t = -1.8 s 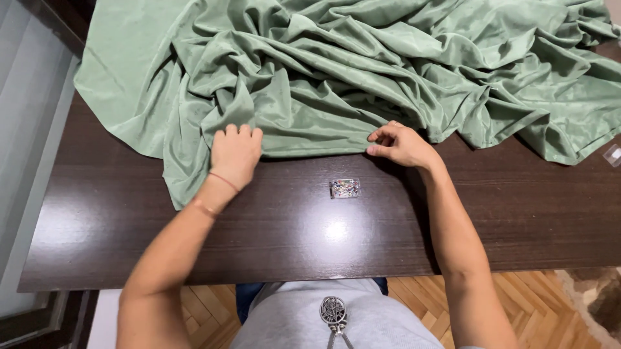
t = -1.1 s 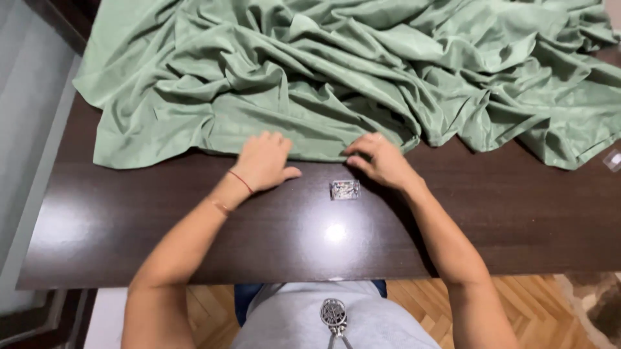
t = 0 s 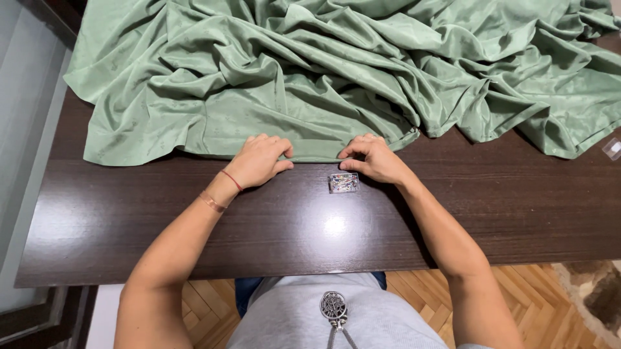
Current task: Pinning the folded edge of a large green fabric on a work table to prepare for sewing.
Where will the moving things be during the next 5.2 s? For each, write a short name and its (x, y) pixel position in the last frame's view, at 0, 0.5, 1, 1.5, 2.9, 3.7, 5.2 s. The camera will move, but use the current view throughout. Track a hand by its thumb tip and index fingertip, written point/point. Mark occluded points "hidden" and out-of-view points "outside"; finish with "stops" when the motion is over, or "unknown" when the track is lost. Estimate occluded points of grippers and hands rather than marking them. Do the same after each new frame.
sewing pin: hidden hidden hidden hidden hidden (342, 166) (306, 157)
left hand: (291, 166)/(286, 157) (287, 152)/(278, 158) (287, 151)/(276, 157) (289, 156)/(293, 160) (291, 160)/(286, 168) (290, 159)/(287, 165) (296, 160)/(293, 161)
right hand: (339, 166)/(340, 158) (340, 154)/(344, 152) (338, 152)/(345, 152) (344, 158)/(345, 150) (340, 184)/(348, 179) (347, 171)/(341, 158) (305, 157)/(308, 145)

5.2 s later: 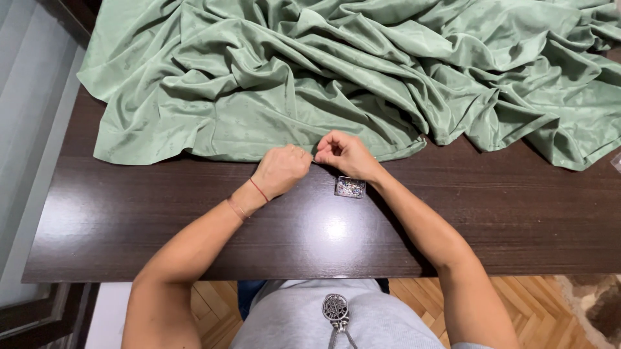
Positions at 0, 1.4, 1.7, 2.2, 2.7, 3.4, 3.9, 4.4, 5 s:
left hand: (304, 162)/(301, 164) (263, 160)/(259, 148) (247, 170)/(241, 165) (262, 138)/(260, 129) (285, 135)/(292, 141) (310, 143)/(302, 140) (307, 140)/(294, 143) (317, 133)/(322, 132) (324, 142)/(332, 150)
right hand: (314, 160)/(317, 148) (336, 152)/(339, 140) (332, 153)/(333, 137) (338, 151)/(335, 137) (358, 154)/(357, 143) (358, 156)/(358, 144) (360, 144)/(360, 140) (361, 147)/(361, 140) (353, 172)/(356, 168)

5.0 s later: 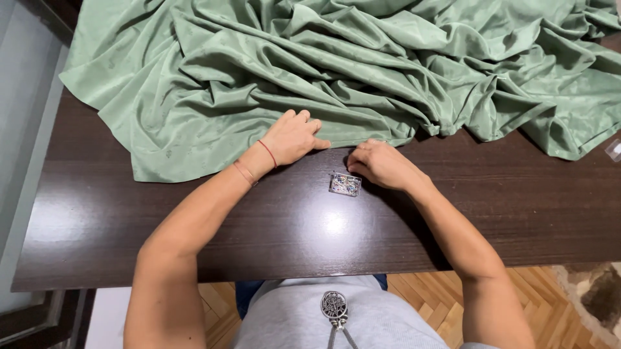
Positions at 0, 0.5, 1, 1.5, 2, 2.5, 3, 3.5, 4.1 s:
sewing pin: (347, 165) (334, 142) (334, 144) (331, 142) (333, 142) hidden hidden hidden hidden
left hand: (317, 140)/(326, 148) (323, 142)/(324, 148) (328, 146)/(321, 150) (325, 147)/(319, 148) (325, 144)/(318, 148) (295, 152)/(284, 140) (254, 149)/(265, 144) (257, 151)/(255, 149) (283, 160)/(277, 155)
right hand: (348, 170)/(351, 166) (338, 143)/(339, 139) (340, 147)/(339, 140) (336, 142)/(336, 139) (337, 140)/(336, 138) (355, 142)/(357, 130) (335, 158)/(334, 137) (368, 149)/(369, 135) (367, 158)/(366, 142)

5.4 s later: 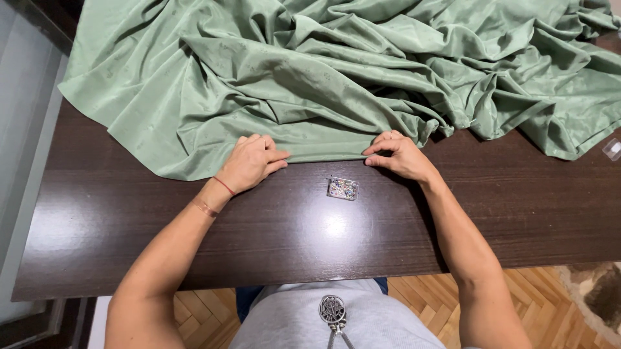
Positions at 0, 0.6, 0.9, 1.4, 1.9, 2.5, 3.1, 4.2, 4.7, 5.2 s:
left hand: (285, 165)/(286, 157) (288, 155)/(279, 161) (286, 156)/(275, 163) (321, 153)/(333, 153) (320, 155)/(335, 155) (319, 155)/(321, 153) (310, 163)/(306, 166) (317, 159)/(314, 162) (295, 165)/(293, 159) (258, 160)/(261, 152)
right hand: (366, 163)/(364, 154) (365, 154)/(367, 153) (365, 154)/(367, 150) (370, 155)/(369, 149) (327, 182)/(327, 177) (338, 139)/(337, 141) (333, 151)/(335, 150) (335, 157)/(339, 156) (339, 158)/(343, 148) (318, 158)/(316, 148)

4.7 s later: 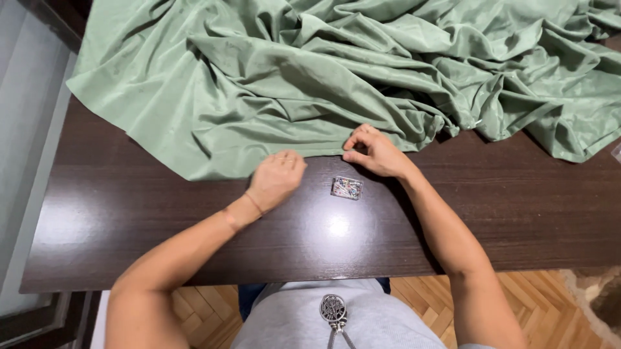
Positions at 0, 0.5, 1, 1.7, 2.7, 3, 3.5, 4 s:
left hand: (300, 165)/(298, 159) (263, 159)/(267, 151) (226, 146)/(232, 143) (278, 129)/(269, 112) (283, 150)/(286, 149) (284, 145)/(282, 142) (295, 159)/(287, 152) (295, 149)/(287, 152)
right hand: (344, 159)/(348, 149) (322, 158)/(321, 148) (366, 161)/(367, 148) (344, 153)/(345, 116) (356, 161)/(356, 148) (360, 160)/(359, 149) (358, 161)/(357, 152) (360, 153)/(359, 153)

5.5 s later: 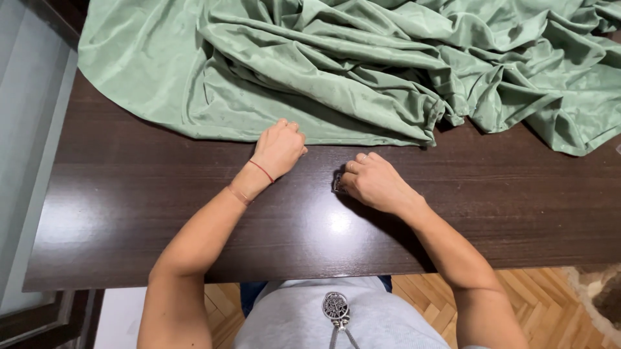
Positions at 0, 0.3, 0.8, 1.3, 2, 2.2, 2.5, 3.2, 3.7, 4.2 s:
large green fabric: (349, 64) (351, 64) (348, 63) (348, 62) (350, 56) (350, 55) (351, 58) (350, 59) (350, 55) (357, 48)
sewing pin: hidden hidden (336, 154) (314, 145) (308, 147) (309, 147) (311, 149) (311, 147) hidden hidden
left hand: (304, 151)/(295, 147) (299, 151)/(293, 147) (298, 149)/(293, 145) (299, 148)/(292, 144) (297, 148)/(291, 152) (303, 151)/(294, 152) (302, 149)/(300, 153) (297, 146)/(296, 153) (289, 143)/(278, 137) (207, 96)/(207, 87)
right hand: (342, 186)/(352, 185) (348, 189)/(350, 186) (335, 144)/(334, 141) (318, 138)/(319, 138) (310, 148)/(313, 142) (311, 146)/(313, 142) (310, 147)/(313, 144) (312, 147)/(315, 143) (337, 143)/(341, 131) (386, 129)/(389, 122)

